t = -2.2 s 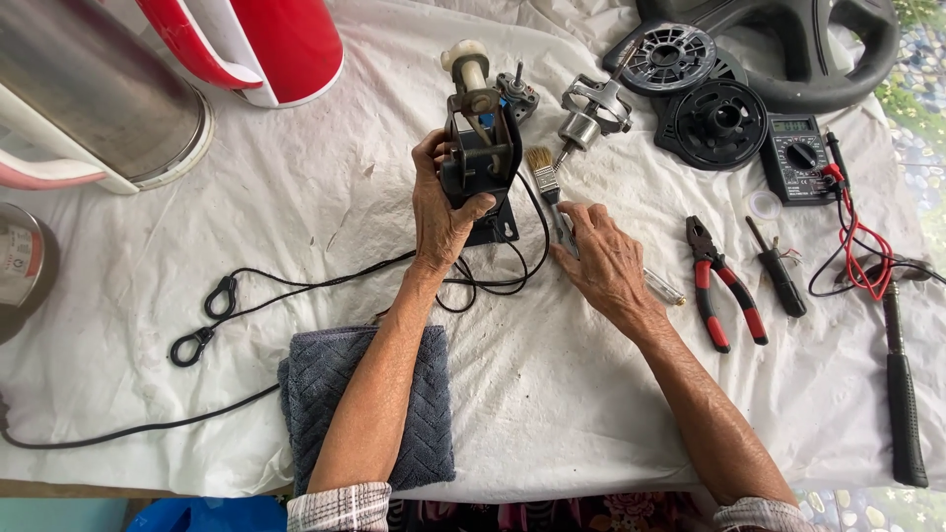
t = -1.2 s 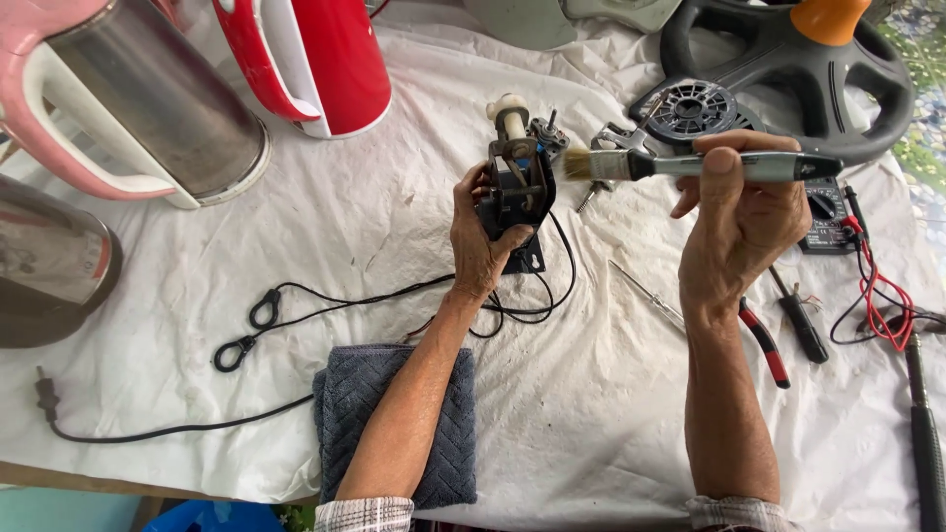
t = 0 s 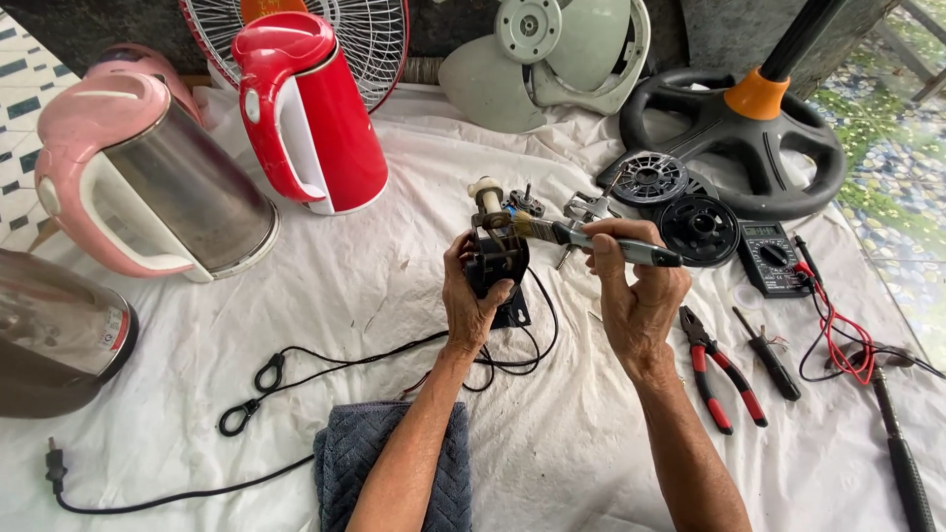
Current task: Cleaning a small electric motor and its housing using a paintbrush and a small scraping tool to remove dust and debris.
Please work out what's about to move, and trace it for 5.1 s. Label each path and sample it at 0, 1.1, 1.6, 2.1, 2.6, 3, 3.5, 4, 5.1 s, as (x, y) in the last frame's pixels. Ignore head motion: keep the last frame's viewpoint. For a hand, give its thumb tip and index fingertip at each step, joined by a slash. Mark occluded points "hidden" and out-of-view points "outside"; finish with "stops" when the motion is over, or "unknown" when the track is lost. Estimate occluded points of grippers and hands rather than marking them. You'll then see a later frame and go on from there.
gray-handled paintbrush: (594, 241) (572, 236) (596, 239) (594, 244) (595, 249) (609, 249) (613, 244) (619, 244) (659, 240)
right hand: (601, 231)/(590, 230) (573, 232)/(567, 230) (603, 230)/(589, 232) (597, 232)/(583, 235) (592, 236)/(580, 241) (613, 232)/(597, 238) (619, 225)/(603, 232) (624, 224)/(610, 231) (674, 227)/(656, 234)

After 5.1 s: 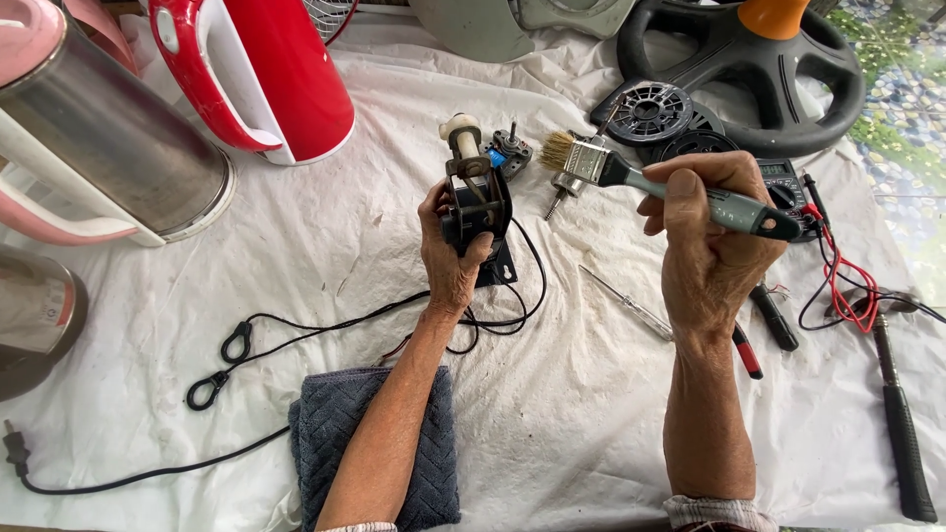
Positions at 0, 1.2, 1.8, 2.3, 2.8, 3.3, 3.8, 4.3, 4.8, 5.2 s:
black metal motor housing: (477, 202) (457, 205) (448, 207) (440, 202) (436, 202) (442, 201) (438, 200) (434, 200) (440, 199) (431, 199)
gray-handled paintbrush: (665, 186) (614, 205) (513, 224) (507, 249) (512, 265) (493, 238) (500, 264) (508, 255) (516, 228) (507, 261)
left hand: (488, 234)/(446, 184) (441, 211)/(442, 183) (399, 202)/(429, 184) (391, 201)/(420, 188) (387, 201)/(429, 182) (387, 200)/(419, 184) (383, 200)/(417, 186) (383, 200)/(425, 179) (390, 200)/(430, 182) (380, 201)/(428, 185)
right hand: (684, 170)/(660, 179) (620, 187)/(598, 194) (511, 239)/(497, 222) (503, 257)/(490, 253) (504, 260)/(499, 269) (494, 250)/(480, 241) (495, 267)/(482, 265) (504, 257)/(493, 259) (511, 235)/(501, 231) (498, 264)/(496, 266)

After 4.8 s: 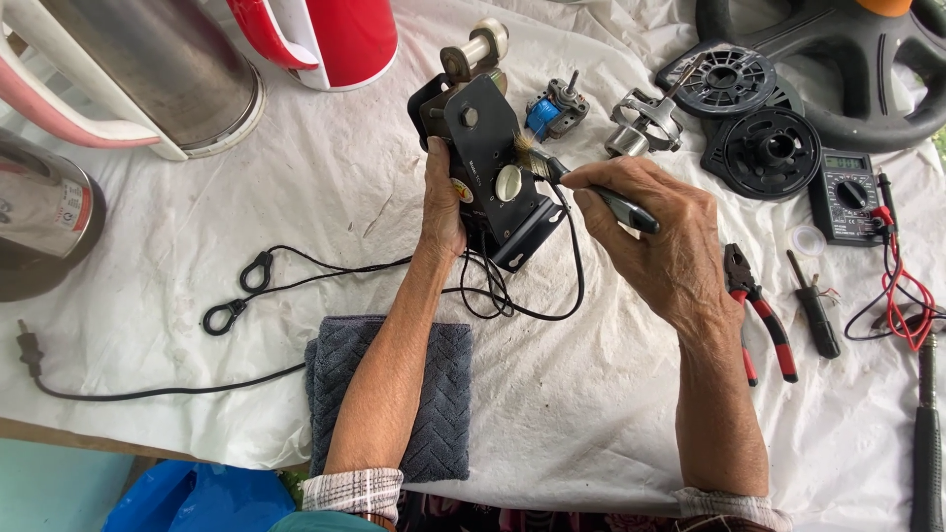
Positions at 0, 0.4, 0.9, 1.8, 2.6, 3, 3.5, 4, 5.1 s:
gray-handled paintbrush: (584, 185) (564, 221) (559, 242) (564, 231) (572, 217) (600, 211) (599, 210) (597, 193) (600, 196)
right hand: (577, 191)/(566, 186) (554, 223)/(551, 225) (547, 237)/(538, 243) (547, 224)/(545, 231) (565, 214)/(556, 215) (593, 205)/(579, 207) (595, 202)/(580, 204) (590, 189)/(578, 190) (591, 192)/(582, 195)

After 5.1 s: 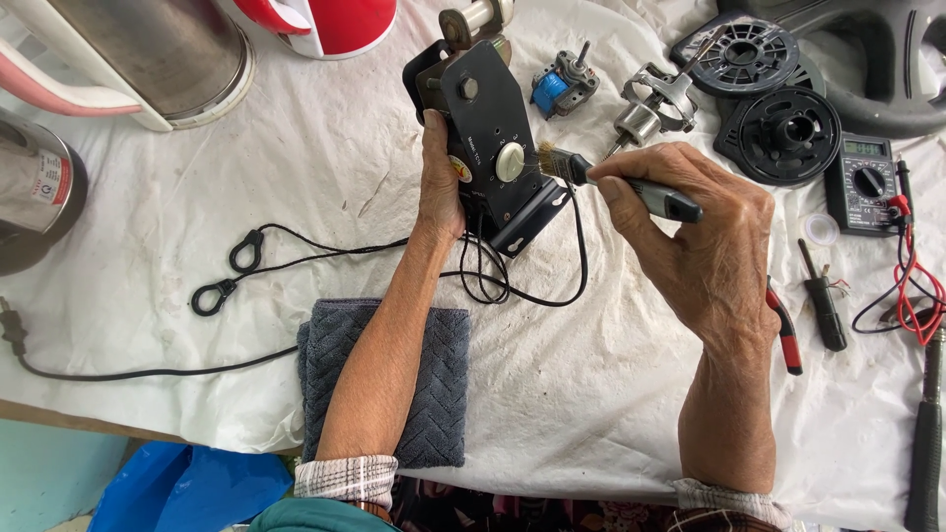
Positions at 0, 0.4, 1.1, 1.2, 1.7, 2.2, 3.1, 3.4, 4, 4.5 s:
black metal motor housing: (485, 124) (502, 130) (565, 151) (568, 148) (571, 147) (572, 140) stops
gray-handled paintbrush: (615, 180) (685, 171) (725, 167) (731, 166) (735, 167) (659, 178) (688, 146) (723, 177) (646, 200) (692, 198)
left hand: (429, 113)/(474, 103) (452, 120)/(496, 106) (575, 216)/(539, 120) (564, 219)/(544, 121) (566, 219)/(544, 129) (574, 208)/(540, 122) stops
right hand: (605, 175)/(595, 178) (684, 160)/(681, 158) (744, 155)/(717, 153) (751, 153)/(724, 151) (752, 145)/(719, 152) (664, 163)/(649, 174) (686, 140)/(676, 146) (737, 150)/(714, 173) (629, 218)/(610, 194) (683, 203)/(677, 194)

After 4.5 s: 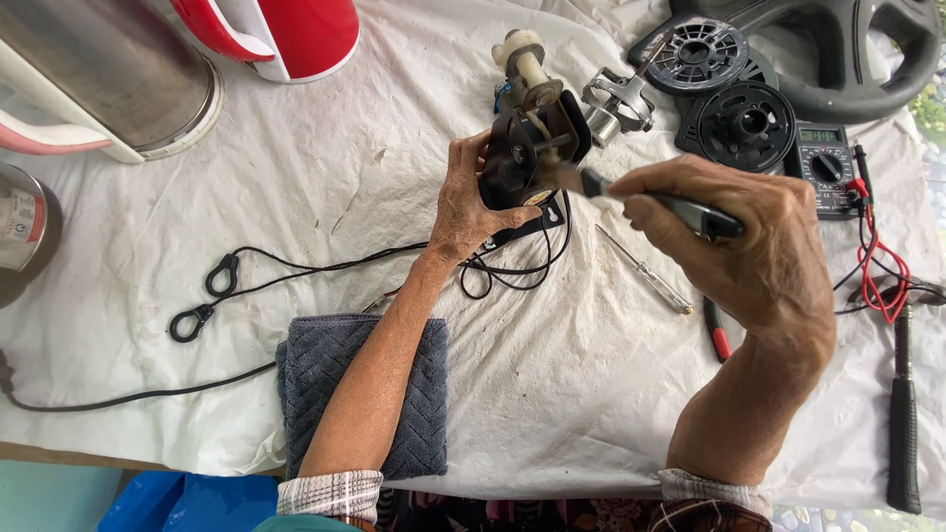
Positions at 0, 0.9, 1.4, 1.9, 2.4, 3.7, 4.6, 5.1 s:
gray-handled paintbrush: (631, 197) (617, 162) (657, 156) (677, 182) (589, 167) (600, 138) (592, 157) (653, 154)
right hand: (623, 202)/(618, 194) (584, 145)/(614, 152) (645, 135)/(665, 137) (673, 169)/(678, 177) (545, 222)/(560, 190) (575, 168)/(568, 148) (572, 185)/(559, 171) (645, 171)/(617, 159)

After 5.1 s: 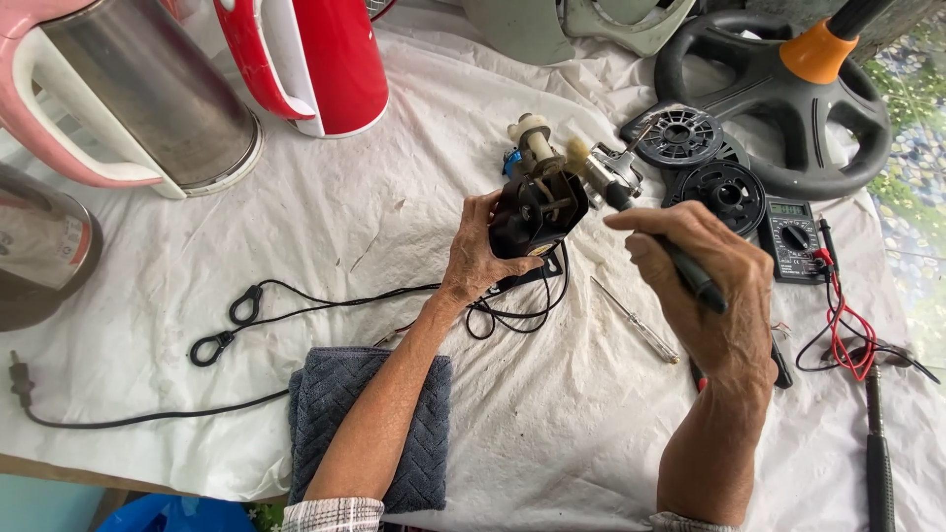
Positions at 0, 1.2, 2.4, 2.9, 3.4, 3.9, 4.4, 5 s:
gray-handled paintbrush: (640, 222) (625, 242) (624, 241) (619, 241) (630, 249) (599, 245) (591, 255) (608, 254)
left hand: (537, 266)/(505, 193) (539, 263)/(508, 193) (542, 265)/(507, 190) (494, 221)/(505, 192) (510, 224)/(502, 196) stops
right hand: (634, 235)/(612, 223) (627, 227)/(600, 243) (606, 221)/(594, 238) (604, 226)/(596, 242) (609, 228)/(606, 245) (580, 247)/(570, 243) (573, 268)/(559, 246) (591, 251)/(580, 252)

